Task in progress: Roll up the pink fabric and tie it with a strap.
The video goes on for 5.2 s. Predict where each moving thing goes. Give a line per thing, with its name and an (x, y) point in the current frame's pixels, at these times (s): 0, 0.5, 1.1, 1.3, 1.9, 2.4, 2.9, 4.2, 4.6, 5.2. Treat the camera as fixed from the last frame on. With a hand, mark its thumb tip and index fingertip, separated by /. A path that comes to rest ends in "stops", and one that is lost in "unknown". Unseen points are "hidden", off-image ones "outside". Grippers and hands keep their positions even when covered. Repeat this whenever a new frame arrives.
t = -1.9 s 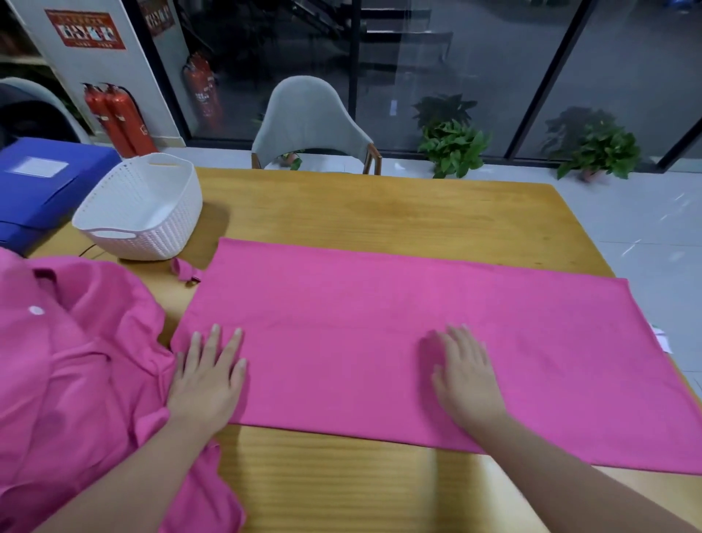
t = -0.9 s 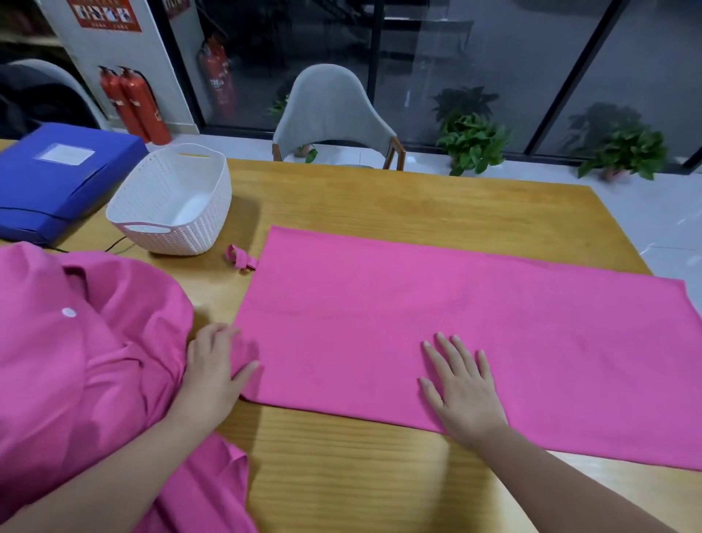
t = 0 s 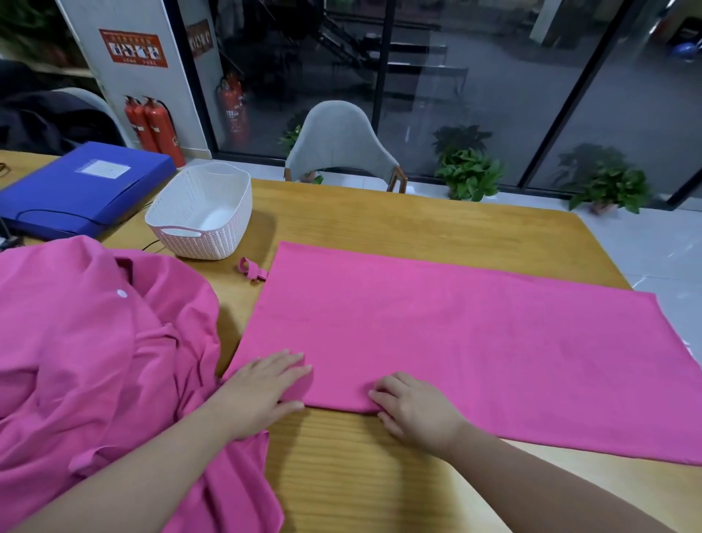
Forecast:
folded pink fabric with strap: (452, 342) (453, 341) (457, 330) (445, 341) (434, 358) (435, 332) (428, 314) (449, 357) stops
left hand: (303, 408)/(309, 365) (243, 363)/(275, 343) (241, 307)/(242, 315) (236, 298)/(240, 307) (217, 332)/(215, 340) (240, 309)/(236, 316) (232, 312)/(244, 311) (263, 276)/(258, 281) (259, 275)/(259, 273) (258, 282)/(261, 274)
right hand: (382, 416)/(378, 410) (391, 413)/(384, 403) (450, 341)/(459, 347) (449, 356)/(456, 367) (454, 378)/(471, 386) (458, 315)/(470, 327) (432, 274)/(437, 283) (465, 331)/(478, 338) (463, 318)/(467, 324) (480, 324)/(484, 328)

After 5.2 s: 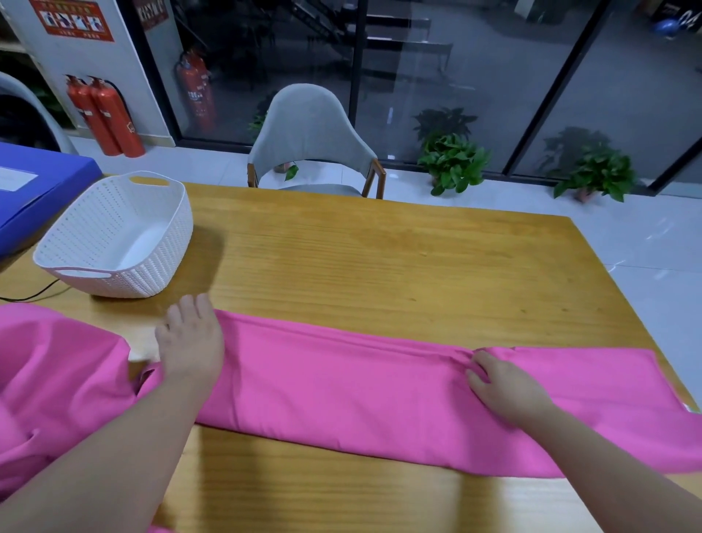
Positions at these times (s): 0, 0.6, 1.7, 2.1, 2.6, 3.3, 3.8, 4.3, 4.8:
folded pink fabric with strap: (426, 400) (399, 400) (433, 406) (441, 401) (429, 393) (426, 400) (409, 398) (418, 393) (418, 393)
left hand: (194, 329)/(199, 317) (332, 371)/(330, 330) (494, 363)/(476, 363) (489, 349)/(472, 352) (480, 346)/(446, 337) (416, 332)/(392, 346) (412, 346)/(397, 348) (398, 334)/(377, 344) (333, 322)/(312, 334)
right hand: (466, 369)/(470, 370) (512, 398)/(534, 416) (679, 416)/(696, 422) (670, 379)/(664, 384) (652, 369)/(650, 388) (695, 414)/(698, 421) (592, 404)/(565, 375) (571, 376)/(568, 347) (564, 378)/(545, 342)

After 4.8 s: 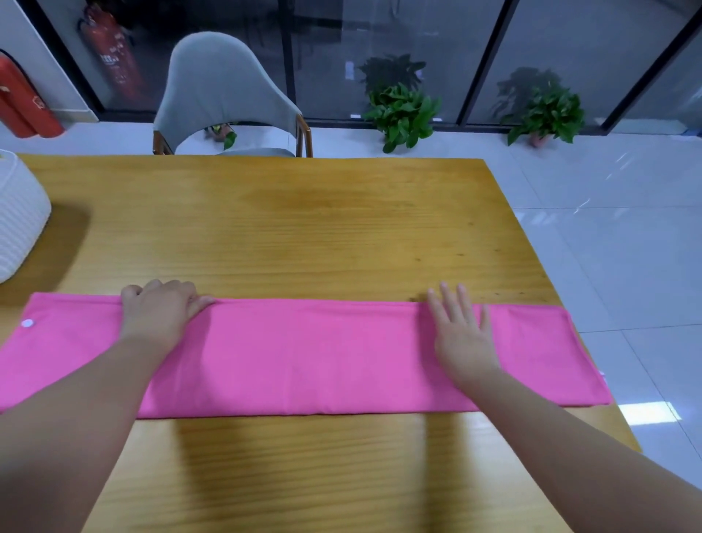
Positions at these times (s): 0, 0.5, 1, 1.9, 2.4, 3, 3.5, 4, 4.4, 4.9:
left hand: (209, 293)/(187, 308) (163, 296)/(120, 312) (113, 301)/(84, 310) (178, 351)/(198, 327) (101, 330)/(96, 295) (212, 383)/(220, 344) (371, 351)/(361, 312) (419, 361)/(397, 320) (492, 379)/(459, 325) (513, 407)/(511, 362)
right hand: (443, 323)/(432, 289) (326, 342)/(328, 302) (237, 336)/(241, 298) (180, 343)/(202, 301) (285, 356)/(300, 313) (349, 375)/(364, 326) (428, 379)/(417, 338) (520, 327)/(524, 299) (531, 369)/(520, 344) (559, 390)/(565, 414)

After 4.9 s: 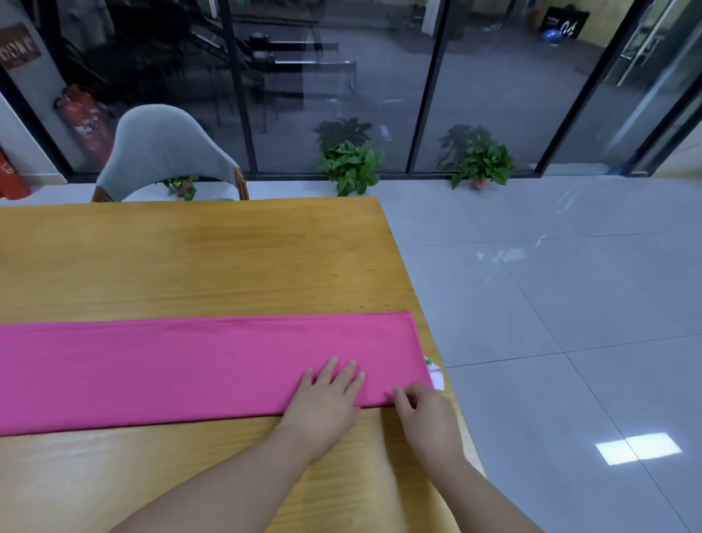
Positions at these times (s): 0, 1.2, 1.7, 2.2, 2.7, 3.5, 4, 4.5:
folded pink fabric with strap: (154, 371) (145, 376) (238, 366) (243, 367) (199, 341) (143, 362) (144, 377) (150, 373)
left hand: (357, 406)/(361, 366) (361, 367)/(357, 365) (220, 360)/(209, 329) (255, 359)/(252, 339) (109, 192)/(132, 229) outside outside outside
right hand: (397, 386)/(401, 408) (369, 344)/(371, 343) (441, 329)/(443, 324) (424, 273)/(417, 274) (84, 279)/(91, 248) (240, 419)/(244, 354) (241, 415)/(246, 351) (228, 408)/(220, 354)

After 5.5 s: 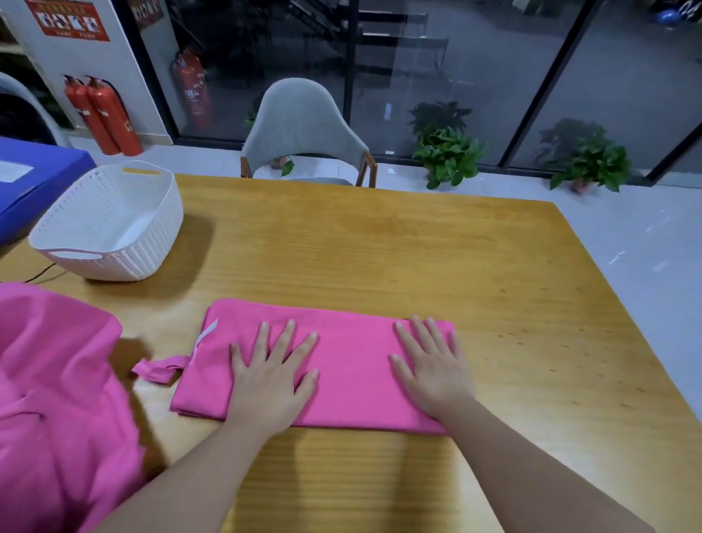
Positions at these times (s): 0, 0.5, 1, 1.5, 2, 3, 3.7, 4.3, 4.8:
folded pink fabric with strap: (327, 368) (349, 353) (343, 359) (326, 368) (323, 384) (322, 408) (323, 405) (326, 419) (325, 421)
left hand: (315, 369)/(314, 331) (338, 349)/(335, 303) (419, 476)/(421, 406) outside/(341, 475) (274, 528)/(290, 499) (301, 517)/(267, 528) outside/(311, 503) (315, 512)/(298, 511) outside/(315, 506)
right hand: (390, 353)/(399, 317) (435, 405)/(426, 379) (443, 430)/(413, 408) (385, 504)/(377, 494) (390, 519)/(371, 490) (384, 464)/(385, 486) (366, 500)/(356, 489) outside/(353, 485) (335, 482)/(363, 466)

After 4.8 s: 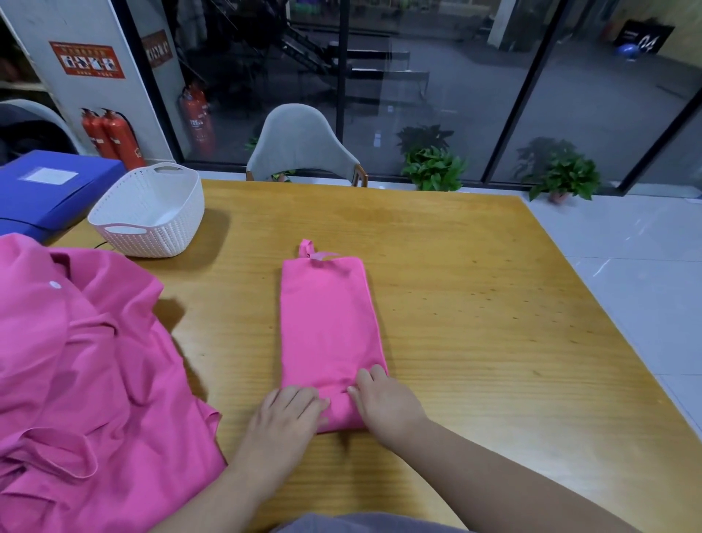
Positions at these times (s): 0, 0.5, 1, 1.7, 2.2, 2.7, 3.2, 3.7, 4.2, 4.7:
left hand: (332, 423)/(324, 405) (328, 415)/(323, 394) (334, 441)/(314, 403) (337, 411)/(308, 392) (327, 385)/(307, 371) (320, 430)/(315, 377) (323, 442)/(318, 380) (337, 403)/(317, 363) (334, 417)/(310, 374) (331, 379)/(311, 348)
right hand: (339, 381)/(361, 385) (354, 447)/(358, 408) (372, 448)/(357, 416) (337, 412)/(348, 386) (332, 403)/(339, 384) (355, 432)/(345, 381) (351, 401)/(340, 345) (343, 416)/(361, 372) (343, 393)/(358, 366) (364, 409)/(356, 370)

